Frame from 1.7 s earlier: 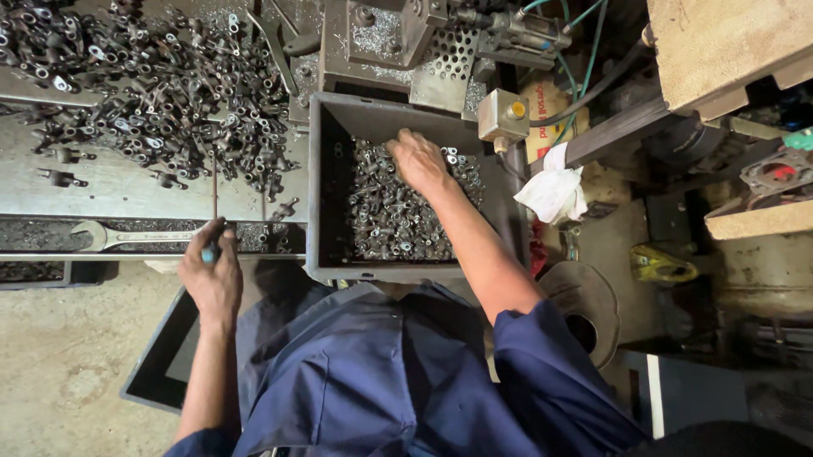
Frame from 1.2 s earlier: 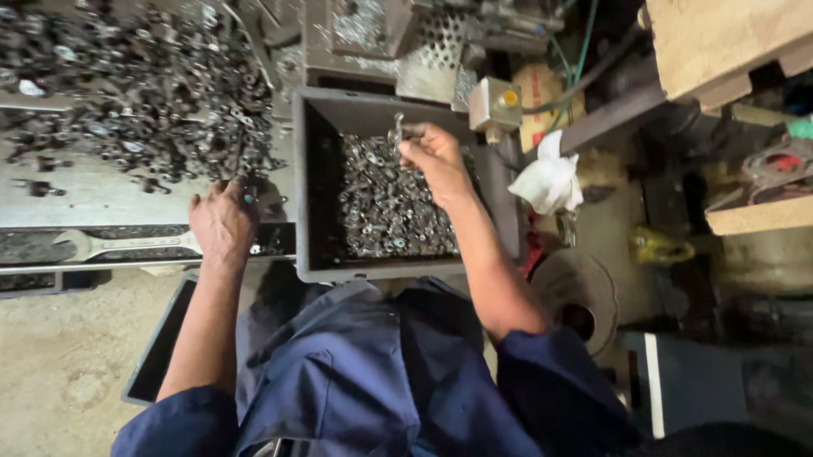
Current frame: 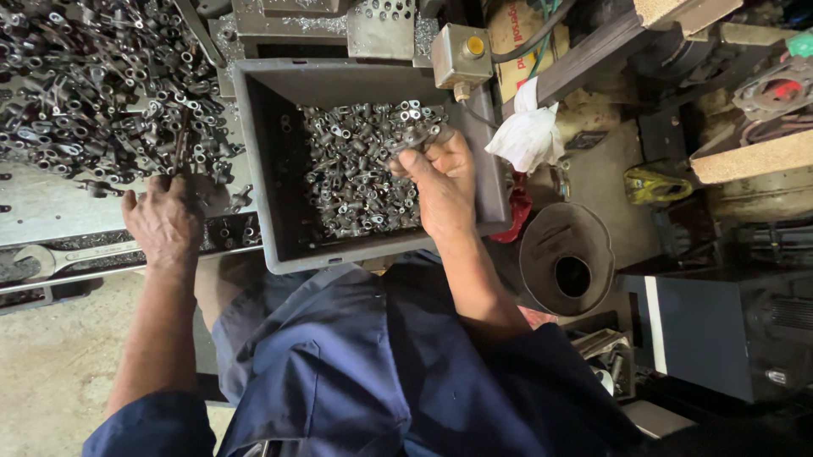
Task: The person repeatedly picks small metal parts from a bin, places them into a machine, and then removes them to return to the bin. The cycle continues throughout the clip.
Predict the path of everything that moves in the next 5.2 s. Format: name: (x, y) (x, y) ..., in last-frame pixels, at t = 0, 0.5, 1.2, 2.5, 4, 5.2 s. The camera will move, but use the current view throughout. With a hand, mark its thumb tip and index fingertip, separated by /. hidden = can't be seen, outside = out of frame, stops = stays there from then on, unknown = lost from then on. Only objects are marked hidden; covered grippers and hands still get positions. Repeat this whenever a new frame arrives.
thin file with blue handle: (180, 159) (197, 202) (309, 60) (307, 159) (240, 180) (208, 213)
small metal part with eyelet: (419, 138) (368, 179) (444, 180) outside hidden hidden
left hand: (187, 194)/(186, 181) (206, 204)/(194, 197) (326, 77)/(331, 57) (302, 176)/(305, 151) (246, 213)/(238, 189) (214, 243)/(212, 237)
right hand: (406, 155)/(419, 135) (362, 189)/(362, 157) (437, 189)/(442, 170) outside (466, 178)/(483, 152) (394, 211)/(392, 195)

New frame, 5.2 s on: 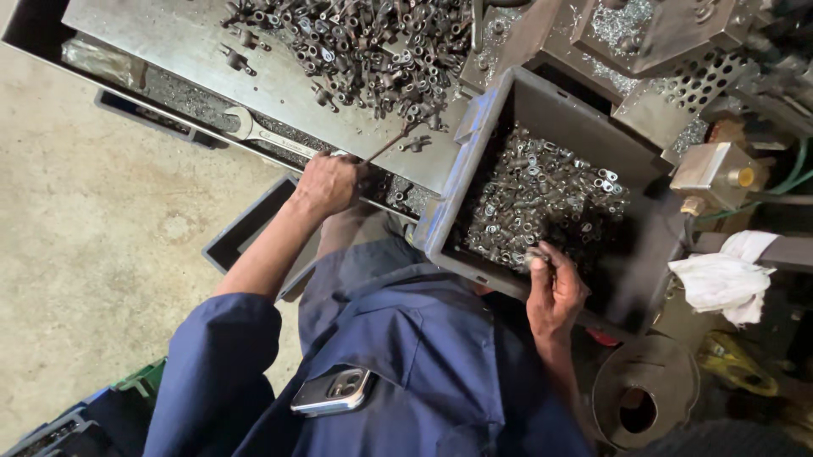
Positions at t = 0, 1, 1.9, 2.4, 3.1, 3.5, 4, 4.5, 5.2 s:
thin file with blue handle: (371, 157) (280, 146) (273, 165) (285, 167) (628, 91) (729, 34) (736, 32) (484, 195) (494, 199)
small metal part with eyelet: (539, 255) (537, 257) (553, 262) (545, 260) (572, 256) (547, 244) (535, 248) (655, 115) hidden
left hand: (361, 184)/(360, 177) (297, 159)/(280, 152) (290, 201)/(271, 153) (294, 178)/(279, 171) (604, 111)/(611, 91) outside (693, 39)/(702, 16) (471, 208)/(496, 188) (472, 214)/(503, 186)
right hand: (538, 260)/(544, 245) (537, 261)/(540, 246) (569, 261)/(567, 250) (562, 258)/(554, 247) (559, 258)/(573, 249) (537, 255)/(552, 240) (541, 254)/(542, 245) (667, 136)/(671, 120) (692, 87)/(710, 62)

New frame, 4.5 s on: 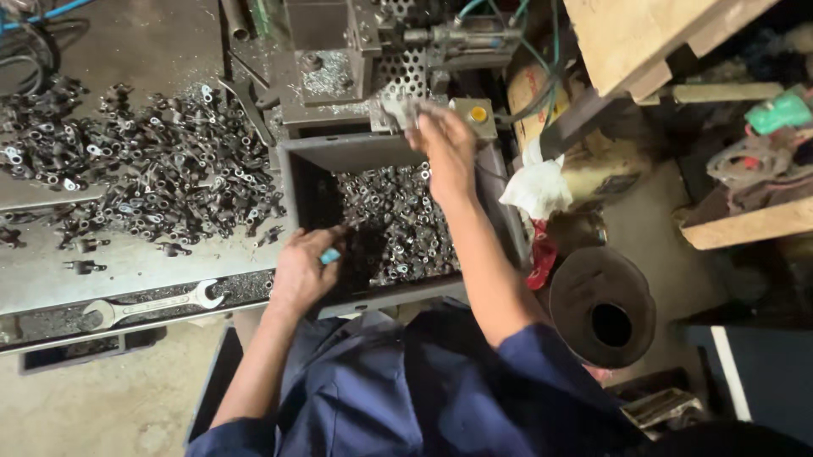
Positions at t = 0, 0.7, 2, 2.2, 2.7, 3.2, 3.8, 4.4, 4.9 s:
thin file with blue handle: (338, 241) (349, 239) (260, 226) (250, 226) (370, 274) (360, 229) (359, 232) (351, 244) (348, 199)
small metal part with eyelet: hidden hidden hidden (279, 237) (389, 262) (526, 224) (533, 227) (530, 224) (522, 216)
left hand: (336, 257)/(342, 230) (341, 261)/(347, 225) (277, 257)/(274, 240) (277, 268)/(271, 242) (369, 292)/(375, 264) (355, 276)/(359, 250) (355, 288)/(358, 253) (348, 281)/(349, 233) (345, 214)/(347, 192)
right hand: (424, 120)/(420, 108) (410, 81)/(413, 60) (470, 235)/(478, 218) (446, 239)/(448, 219) (406, 261)/(395, 251) (529, 216)/(533, 210) (535, 219)/(537, 215) (535, 219)/(539, 214) (525, 224)/(527, 215)

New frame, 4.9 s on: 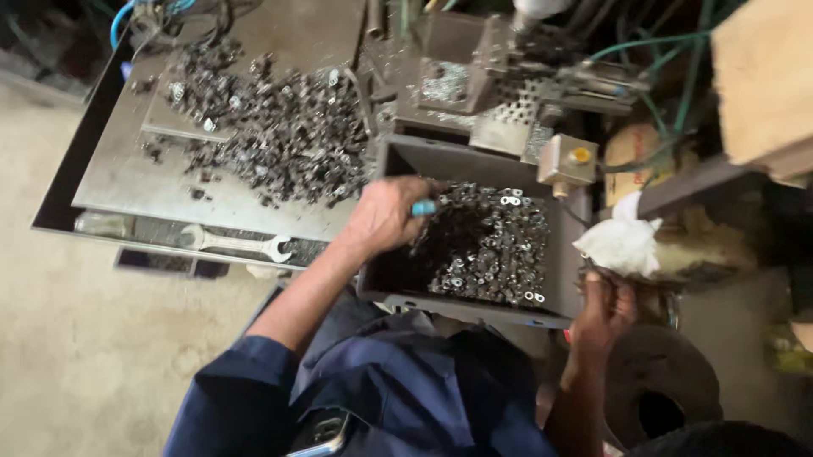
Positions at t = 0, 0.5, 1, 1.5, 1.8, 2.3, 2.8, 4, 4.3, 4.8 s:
thin file with blue handle: (429, 201) (506, 60) (530, 65) (535, 84) (437, 139) (428, 219) stops
small metal part with eyelet: (593, 269) (586, 271) (583, 271) (591, 269) (587, 266) (541, 95) (549, 95) (527, 90) hidden hidden
left hand: (422, 213)/(430, 194) (487, 73)/(493, 50) (495, 55)/(490, 57) (508, 74)/(507, 76) (432, 152)/(440, 135) (414, 234)/(424, 206) (417, 233)/(429, 202) (407, 236)/(424, 202) (415, 236)/(426, 204) (418, 236)/(427, 204)
right hand: (594, 279)/(599, 270) (577, 276)/(586, 270) (577, 276)/(584, 270) (583, 275)/(590, 268) (591, 265)/(598, 257) (554, 90)/(551, 87) (569, 87)/(565, 83) (536, 88)/(538, 91) (546, 71)/(547, 78) (584, 157)/(594, 148)

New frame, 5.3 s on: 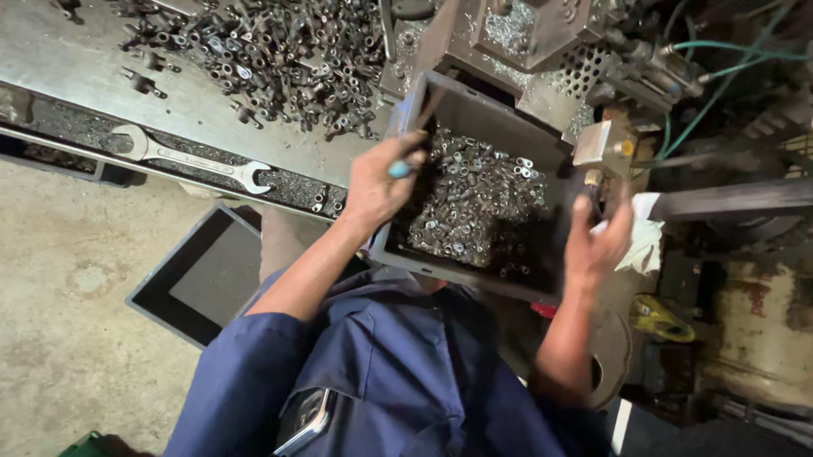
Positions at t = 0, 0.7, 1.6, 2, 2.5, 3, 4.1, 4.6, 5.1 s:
thin file with blue handle: (417, 131) (340, 122) (445, 192) (453, 207) (448, 202) (439, 196) (569, 34) (444, 143) (429, 179)
small metal part with eyelet: hidden hidden (446, 210) (452, 222) (509, 228) (590, 252) (573, 252) (568, 228) (575, 49)
left hand: (416, 158)/(418, 139) (331, 155)/(341, 131) (423, 235)/(439, 214) (420, 253)/(445, 226) (423, 249)/(444, 219) (419, 241)/(438, 213) (554, 11)/(540, 16) (440, 153)/(446, 142) (414, 194)/(431, 169)
right hand: (579, 202)/(621, 186) (529, 252)/(546, 241) (500, 243)/(501, 225) (452, 231)/(455, 209) (511, 232)/(514, 224) (597, 256)/(607, 254) (574, 258)/(581, 256) (575, 241)/(578, 231) (586, 41)/(585, 41)

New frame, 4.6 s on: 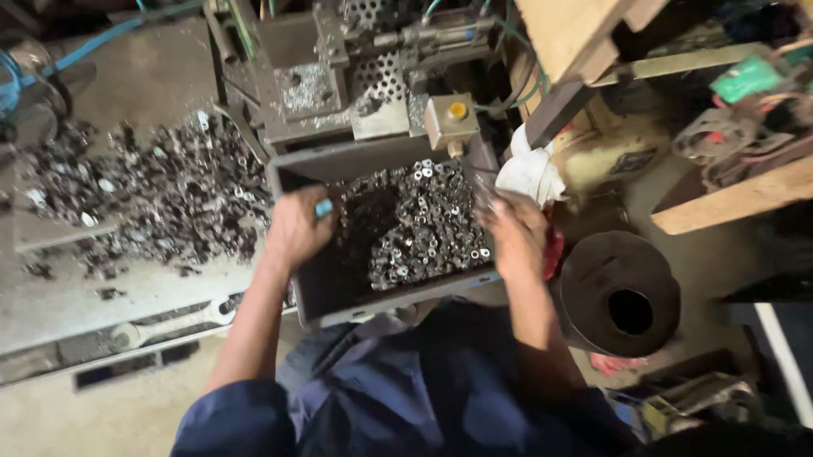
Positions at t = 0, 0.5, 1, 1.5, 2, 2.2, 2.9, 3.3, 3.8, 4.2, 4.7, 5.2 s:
thin file with blue handle: (330, 199) (343, 232) (341, 232) (299, 201) (231, 247) (233, 242) (347, 218) (365, 226) (336, 223) (334, 220) (332, 217) (331, 73)
small metal part with eyelet: (488, 196) (382, 61) hidden hidden hidden hidden hidden hidden hidden hidden hidden hidden
small metal part with eyelet: hidden hidden hidden hidden hidden hidden (356, 231) (435, 226) (520, 207) (526, 204) (524, 196) (508, 214)
left hand: (332, 209)/(333, 197) (338, 251)/(340, 223) (336, 247)/(340, 221) (310, 223)/(304, 210) (248, 263)/(243, 258) (258, 257)/(250, 256) (352, 280)/(347, 242) (359, 280)/(364, 247) (335, 272)/(337, 237) (331, 262)/(326, 222) (332, 236)/(330, 211) (315, 84)/(322, 69)
right hand: (500, 204)/(499, 192) (383, 51)/(384, 50) (392, 92)/(397, 68) (457, 124)/(468, 91) (488, 233)/(500, 213) (483, 234)/(491, 214) (368, 238)/(360, 222) (444, 227)/(435, 210) (528, 209)/(533, 199) (536, 207)/(539, 199) (534, 201)/(538, 190) (508, 221)/(512, 211)

